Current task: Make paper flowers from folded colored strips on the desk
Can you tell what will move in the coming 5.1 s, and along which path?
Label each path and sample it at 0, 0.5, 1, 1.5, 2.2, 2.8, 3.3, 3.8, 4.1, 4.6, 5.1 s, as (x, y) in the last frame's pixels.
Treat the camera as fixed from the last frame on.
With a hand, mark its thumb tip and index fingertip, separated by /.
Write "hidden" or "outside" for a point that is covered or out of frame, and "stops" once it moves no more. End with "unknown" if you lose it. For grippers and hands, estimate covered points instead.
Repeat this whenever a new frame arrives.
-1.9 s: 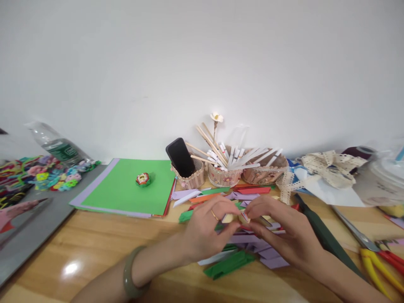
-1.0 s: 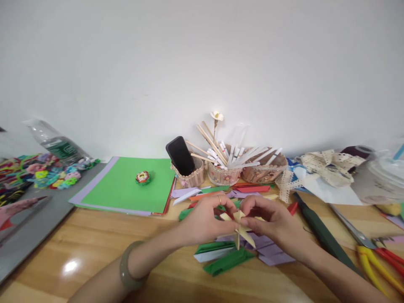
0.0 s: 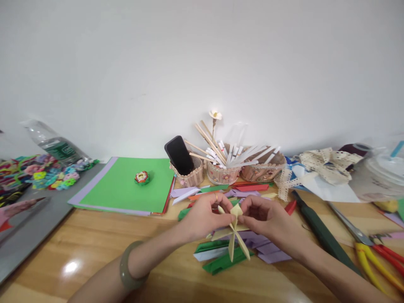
yellow and lilac folded paper flower: (235, 229) (236, 235) (238, 242) (237, 230) (235, 226) (237, 226) (235, 220) (233, 201) (236, 204) (235, 201) (236, 200)
left hand: (235, 219)/(231, 213) (239, 223)/(235, 216) (239, 219)/(234, 219) (236, 213)/(234, 212) (230, 212)/(230, 219) (228, 214)/(230, 220) (230, 206)/(235, 196) (226, 205)/(230, 207) (229, 209)/(235, 214) (224, 204)/(228, 212) (222, 200)/(224, 206)
right hand: (236, 218)/(243, 218) (240, 215)/(244, 221) (238, 216)/(242, 225) (242, 215)/(238, 219) (242, 215)/(243, 224) (241, 215)/(241, 221) (244, 212)/(236, 210) (242, 218)/(240, 205) (243, 214)/(236, 206) (247, 204)/(245, 207) (250, 208)/(248, 211)

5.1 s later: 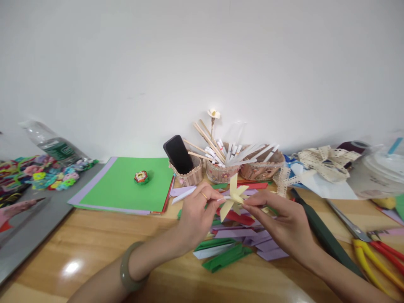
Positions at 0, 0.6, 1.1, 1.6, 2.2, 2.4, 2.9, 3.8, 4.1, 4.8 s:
yellow and lilac folded paper flower: (234, 198) (236, 199) (235, 209) (232, 210) (233, 208) (233, 208) (231, 211) (238, 211) (236, 215) (237, 219)
left hand: (221, 198)/(222, 204) (228, 212)/(228, 210) (230, 211)/(239, 209) (234, 214)/(242, 198) (230, 214)/(234, 197) (228, 215)/(234, 200) (233, 217)/(227, 204) (235, 210)/(232, 199) (234, 209)/(231, 204) (235, 212)/(232, 206)
right hand: (249, 205)/(247, 208) (243, 208)/(241, 197) (243, 209)/(237, 208) (246, 213)/(236, 209) (247, 216)/(237, 208) (256, 224)/(239, 215) (249, 220)/(240, 218) (243, 205)/(236, 200) (243, 206)/(236, 204) (241, 209)/(244, 215)

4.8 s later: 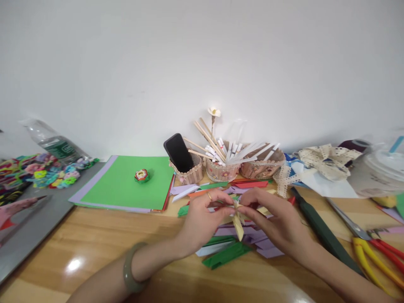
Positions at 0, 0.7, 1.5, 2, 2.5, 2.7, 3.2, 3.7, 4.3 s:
yellow and lilac folded paper flower: (237, 217) (235, 216) (237, 227) (237, 230) (234, 231) (235, 232) (235, 225) (235, 220) (234, 215)
left hand: (236, 210)/(233, 204) (235, 210)/(234, 205) (241, 220)/(230, 213) (240, 217)/(233, 211) (239, 220)/(233, 216) (238, 222)/(235, 219) (234, 210)/(234, 207) (230, 210)/(229, 214) (229, 204)/(232, 193)
right hand: (242, 207)/(244, 213) (239, 209)/(241, 212) (238, 214)/(241, 216) (238, 215)/(244, 214) (239, 218)/(247, 224) (240, 218)/(245, 223) (242, 211)/(241, 219) (242, 214)/(242, 220) (245, 210)/(240, 216)

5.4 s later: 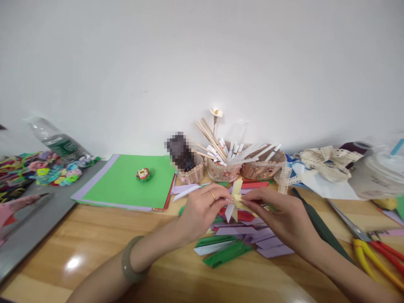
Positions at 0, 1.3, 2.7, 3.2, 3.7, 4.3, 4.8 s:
yellow and lilac folded paper flower: (235, 201) (237, 203) (235, 212) (238, 216) (242, 215) (239, 222) (237, 228)
left hand: (227, 199)/(232, 201) (227, 190)/(221, 190) (237, 211)/(230, 205) (243, 217)/(234, 210) (239, 213)/(236, 213) (247, 220)/(236, 216) (249, 225)/(233, 212)
right hand: (247, 202)/(243, 203) (252, 187)/(245, 184) (246, 208)/(241, 210) (248, 212)/(244, 216) (249, 213)/(243, 218) (244, 212)/(244, 216) (240, 212)/(240, 218)

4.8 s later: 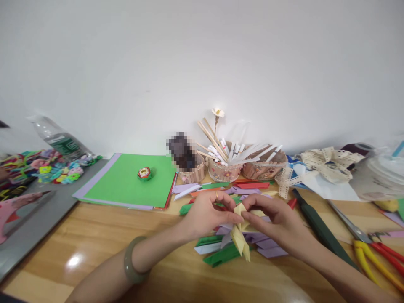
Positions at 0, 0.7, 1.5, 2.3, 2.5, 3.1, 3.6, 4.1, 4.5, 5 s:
yellow and lilac folded paper flower: (239, 227) (238, 228) (240, 219) (238, 226) (239, 224) (239, 216) (240, 210) (235, 203) (233, 203) (231, 202)
left hand: (251, 225)/(234, 211) (240, 215)/(234, 212) (233, 213)/(236, 211) (234, 220)/(234, 218) (233, 217)/(235, 217) (228, 208)/(233, 211) (230, 207)/(236, 212) (233, 199)/(235, 200) (231, 195)/(230, 196) (223, 195)/(224, 198)
right hand: (241, 212)/(241, 217) (244, 211)/(244, 219) (246, 208)/(244, 213) (243, 218)/(244, 225) (245, 216)/(247, 223) (246, 213)/(241, 206) (240, 207)/(246, 218) (245, 204)/(242, 189) (241, 203)/(238, 202) (240, 206)/(236, 203)

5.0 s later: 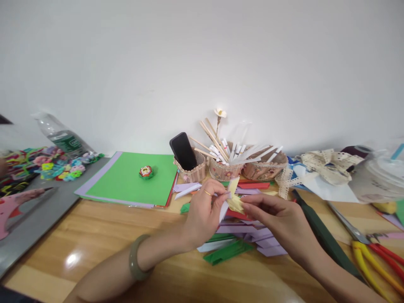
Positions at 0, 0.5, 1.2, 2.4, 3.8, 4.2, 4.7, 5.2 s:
yellow and lilac folded paper flower: (232, 200) (230, 200) (232, 199) (239, 216) (240, 210) (241, 212) (240, 225) (239, 229)
left hand: (224, 194)/(226, 196) (221, 192)/(224, 195) (225, 203)/(232, 204) (238, 204)/(235, 199) (236, 207)/(243, 208) (235, 209)/(242, 214) (240, 221)/(235, 217) (243, 224)/(232, 209)
right hand: (241, 204)/(237, 202) (240, 204)/(237, 203) (243, 206)/(239, 192) (242, 204)/(237, 200) (251, 212)/(243, 208) (253, 218)/(243, 212) (243, 218)/(246, 220) (240, 219)/(242, 218)

